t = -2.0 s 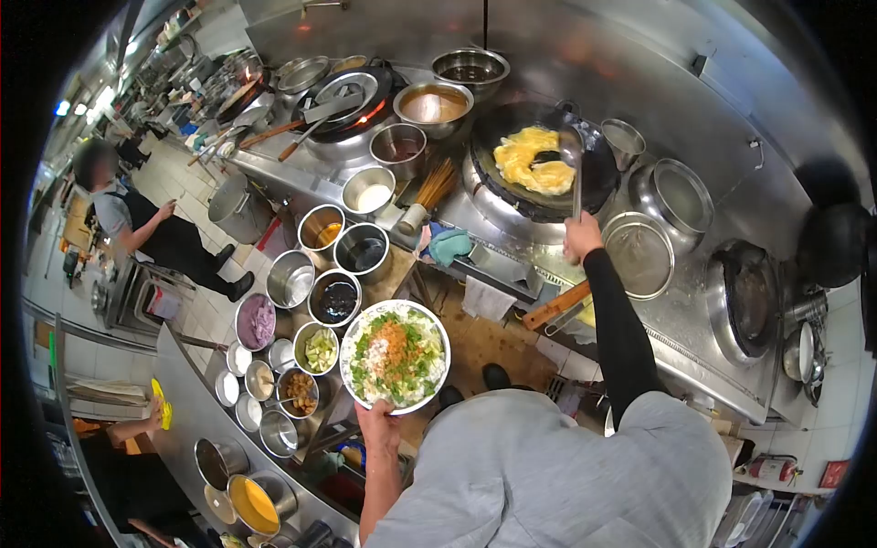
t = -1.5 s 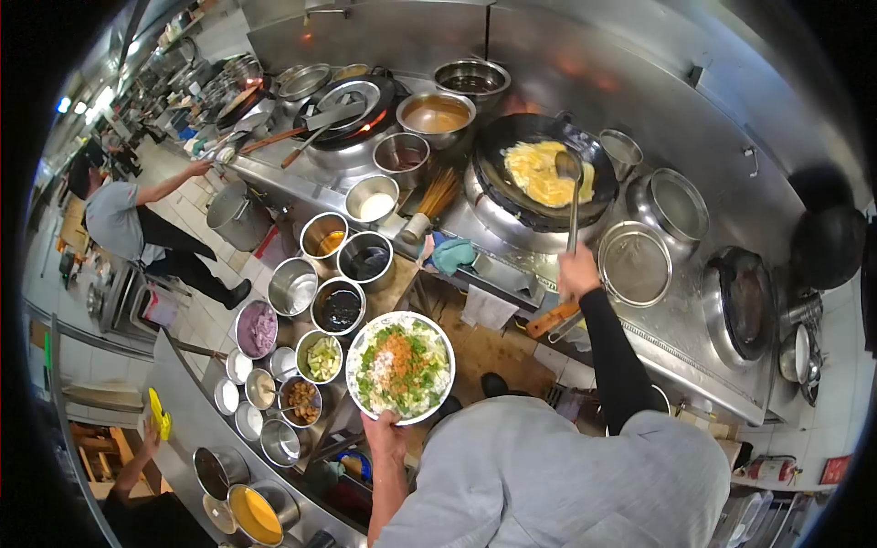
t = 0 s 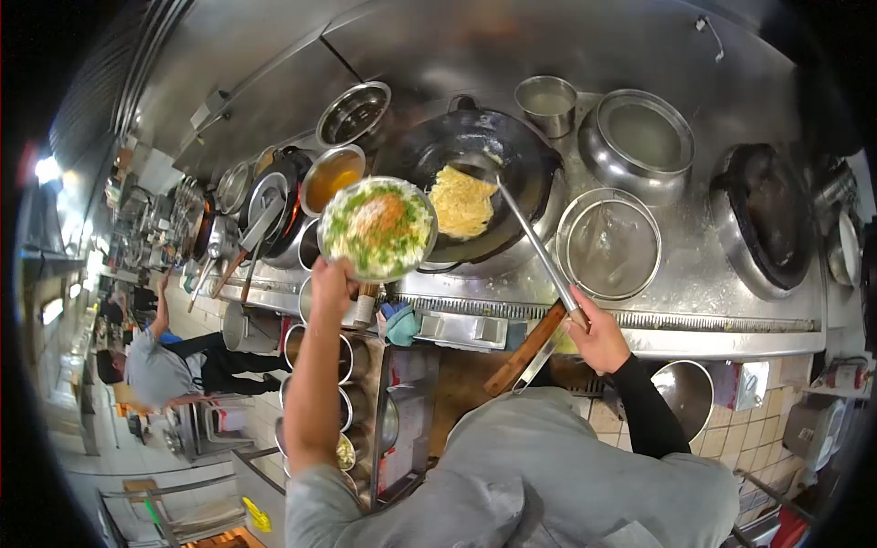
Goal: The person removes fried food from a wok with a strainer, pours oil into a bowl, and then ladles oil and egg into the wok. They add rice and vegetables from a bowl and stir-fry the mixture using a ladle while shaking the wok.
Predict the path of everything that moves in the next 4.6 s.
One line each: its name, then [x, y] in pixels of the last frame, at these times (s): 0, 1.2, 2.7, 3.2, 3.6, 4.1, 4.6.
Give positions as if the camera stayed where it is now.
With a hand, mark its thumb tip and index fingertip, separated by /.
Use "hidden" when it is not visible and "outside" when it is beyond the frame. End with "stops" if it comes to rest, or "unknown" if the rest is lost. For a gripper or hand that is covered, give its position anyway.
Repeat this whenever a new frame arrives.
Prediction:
steel ladle with wooden handle: [528, 230] [562, 204] [521, 207] [506, 233] [488, 182] [498, 236] [478, 195]
steel rice mixing bowl: [378, 229] [448, 164] [320, 181] [371, 511] outside hidden hidden
left hand: [347, 262]/[344, 258] [438, 134]/[435, 128] [281, 198]/[274, 194] [394, 538]/[389, 541] outside [430, 500]/[437, 500] [403, 340]/[394, 303]
right hand: [572, 322]/[577, 284] [594, 312]/[603, 273] [597, 307]/[591, 269] [527, 249]/[523, 236] [515, 196]/[512, 192] [536, 271]/[527, 254] [513, 229]/[514, 212]

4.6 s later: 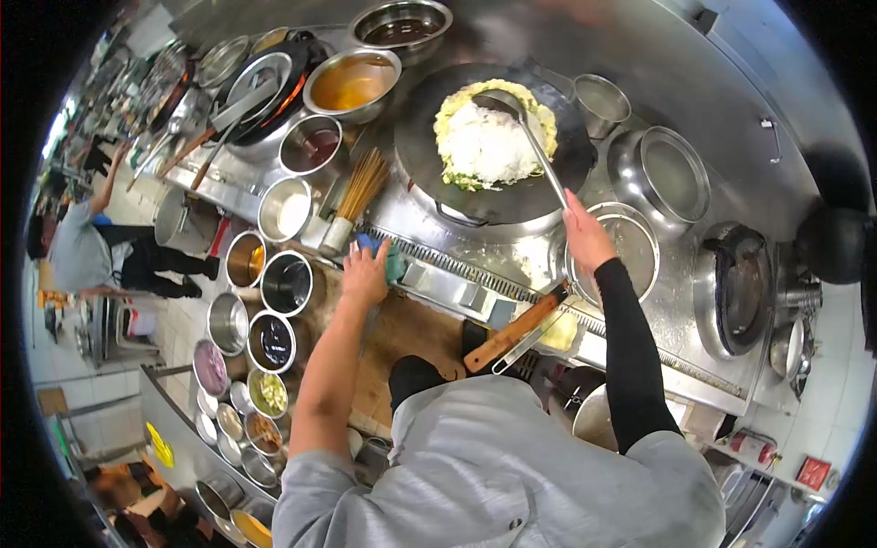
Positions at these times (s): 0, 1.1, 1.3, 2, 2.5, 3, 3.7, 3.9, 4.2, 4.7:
steel ladle with wooden handle: [543, 160] [476, 189] [491, 172] [506, 150] [538, 180] [513, 197] [493, 283] [500, 236] [500, 291] [495, 284]
black wok with loop handles: [493, 142] [492, 137] [493, 138] [493, 139] [492, 137] [491, 139] [479, 164] [481, 169] [478, 164] [472, 168]
teal cloth: [391, 263] [454, 221] [453, 219] [453, 218] [455, 219] [457, 219] [440, 245] [422, 274] [447, 256] [432, 258]
left hand: [380, 284]/[383, 239] [458, 203]/[456, 206] [457, 204]/[449, 209] [456, 203]/[453, 206] [457, 203]/[455, 205] [460, 204]/[462, 206] [445, 224]/[447, 229] [428, 267]/[429, 264] [452, 233]/[453, 240] [437, 242]/[438, 241]
right hand: [569, 210]/[570, 193] [491, 264]/[506, 236] [511, 247]/[523, 221] [519, 210]/[530, 183] [541, 240]/[552, 217] [539, 268]/[545, 237] [516, 374]/[529, 335] [509, 315]/[524, 286] [518, 383]/[535, 344] [512, 379]/[529, 340]

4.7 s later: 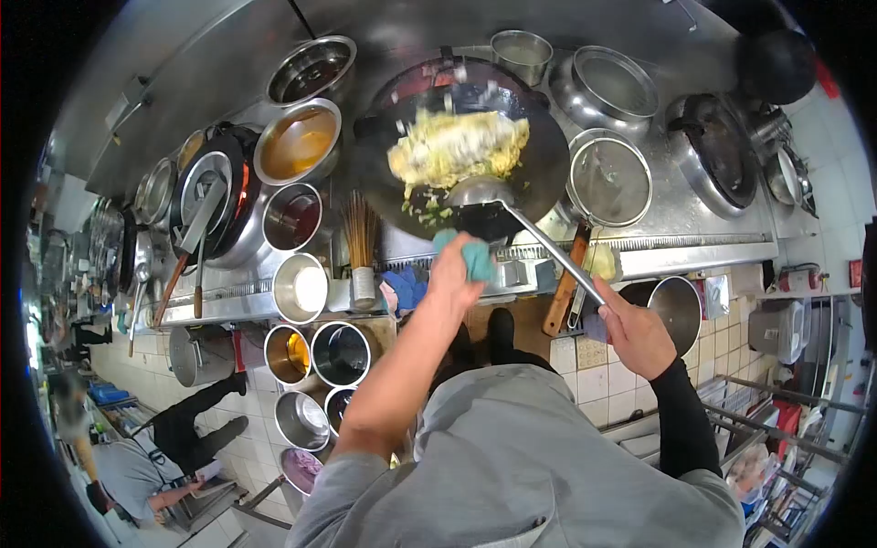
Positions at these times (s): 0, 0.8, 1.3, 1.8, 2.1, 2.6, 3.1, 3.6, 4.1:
steel ladle with wooden handle: [550, 245] [555, 148] [543, 58] [469, 61] [460, 83] [492, 65] [444, 76] [510, 75] [532, 98]
black wok with loop handles: [459, 162] [457, 130] [451, 133] [451, 133] [451, 133] [451, 131] [446, 133] [459, 130] [453, 166]
teal cloth: [471, 256] [466, 219] [561, 317] [475, 303] [455, 225] [467, 214] [467, 215] [467, 216] [457, 296]
left hand: [471, 239]/[470, 238] [459, 197]/[469, 202] [572, 306]/[581, 311] [476, 285]/[490, 287] [431, 200]/[465, 216] [465, 196]/[468, 196] [464, 198]/[467, 200] [466, 198]/[466, 200] [459, 281]/[458, 277]
right hand: [606, 315]/[602, 276] [612, 167]/[561, 135] outside/[599, 3] outside/[494, 6] [455, 8]/[470, 23] outside/[558, 20] [453, 31]/[466, 46] [547, 18]/[545, 27] [588, 45]/[592, 80]

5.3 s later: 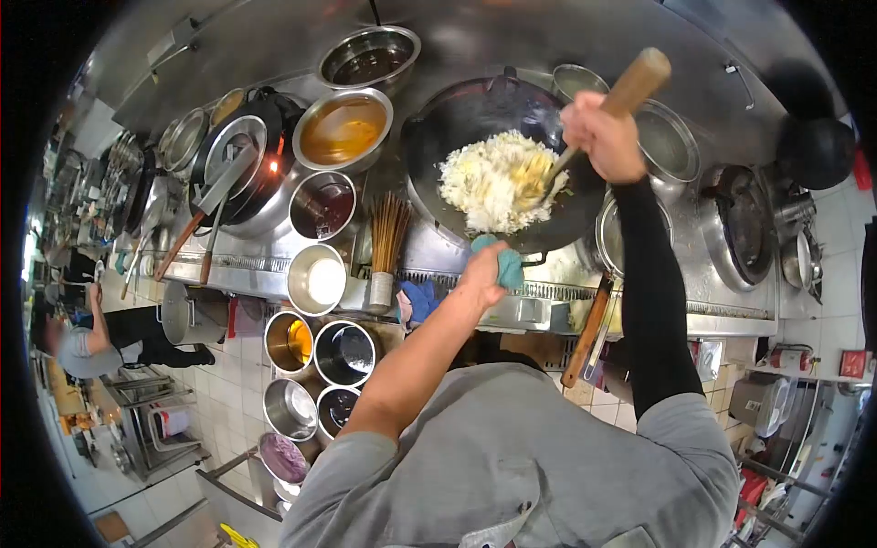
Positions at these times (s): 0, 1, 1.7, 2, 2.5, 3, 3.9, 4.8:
steel ladle with wooden handle: [573, 148] [575, 98] [608, 115] [592, 126] [595, 137] [543, 162] [590, 158] [589, 179]
black wok with loop handles: [504, 166] [506, 158] [508, 157] [509, 156] [503, 158] [500, 160] [506, 159] [497, 205]
teal cloth: [503, 263] [509, 255] [512, 254] [514, 254] [511, 252] [510, 252] [508, 250] [477, 338]
left hand: [505, 241]/[508, 245] [507, 224]/[513, 237] [517, 233]/[513, 239] [519, 233]/[516, 237] [515, 232]/[512, 236] [513, 233]/[509, 237] [508, 232]/[511, 234] [487, 319]/[483, 316]
right hand: [570, 115]/[591, 128] [601, 38]/[601, 46] [643, 55]/[650, 69] [631, 81]/[633, 91] [634, 83]/[652, 110] [563, 121]/[579, 148] [653, 118]/[647, 122] [649, 162]/[637, 186]

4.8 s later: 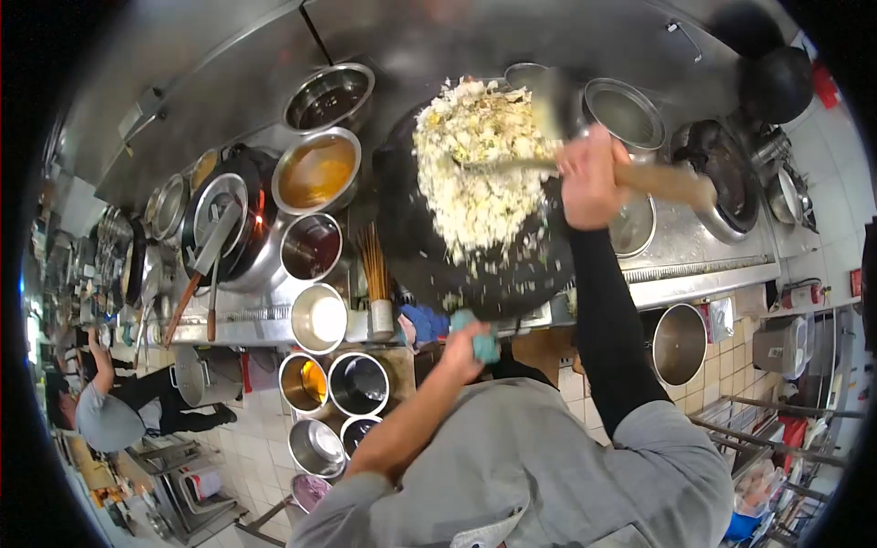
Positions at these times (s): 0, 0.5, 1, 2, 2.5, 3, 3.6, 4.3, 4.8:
steel ladle with wooden handle: [543, 164] [547, 198] [552, 155] [524, 104] [507, 72] [510, 96] [530, 121] [524, 100] [478, 113]
black wok with loop handles: [473, 212] [480, 221] [476, 192] [473, 165] [473, 163] [473, 164] [463, 169] stops
teal cloth: [480, 342] [488, 347] [498, 312] [491, 254] stops
left hand: [485, 323]/[482, 321] [487, 322]/[489, 321] [493, 291]/[500, 290] [490, 237]/[491, 238] stops
right hand: [595, 133]/[589, 159] [592, 207]/[586, 228] [550, 185]/[590, 197] [516, 35]/[529, 49] [512, 4]/[522, 17] [512, 39]/[517, 48] [553, 48]/[575, 70] [512, 22]/[514, 27] [484, 57]/[495, 73]

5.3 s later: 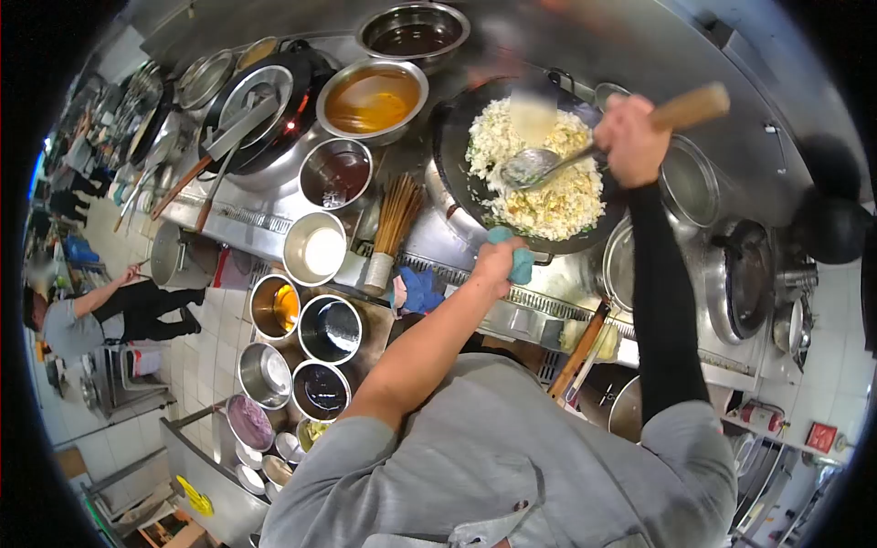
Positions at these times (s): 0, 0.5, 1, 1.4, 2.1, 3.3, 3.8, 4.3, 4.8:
steel ladle with wooden handle: [586, 152] [626, 170] [654, 226] [637, 236] [607, 270] [609, 140] [572, 122] [610, 132] [581, 188]
black wok with loop handles: [533, 164] [540, 164] [526, 216] [524, 220] [541, 178] [533, 158] [518, 153] stops
teal cloth: [517, 258] [521, 262] [468, 348] [463, 353] [506, 275] [509, 256] [481, 347] [507, 355] [523, 361]
left hand: [523, 242]/[523, 243] [527, 245]/[527, 247] [477, 336]/[474, 328] [477, 324]/[477, 321] [517, 258]/[518, 263] [518, 235]/[517, 244] [480, 363]/[472, 348] [499, 355]/[513, 338] [514, 358]/[518, 340]
right hand: [620, 97]/[627, 123] [700, 145]/[693, 158] [730, 215]/[716, 232] [701, 235]/[676, 256] [643, 262]/[628, 285] [620, 98]/[637, 141] [586, 70]/[602, 95] [657, 58]/[670, 87] [667, 165]/[663, 201]

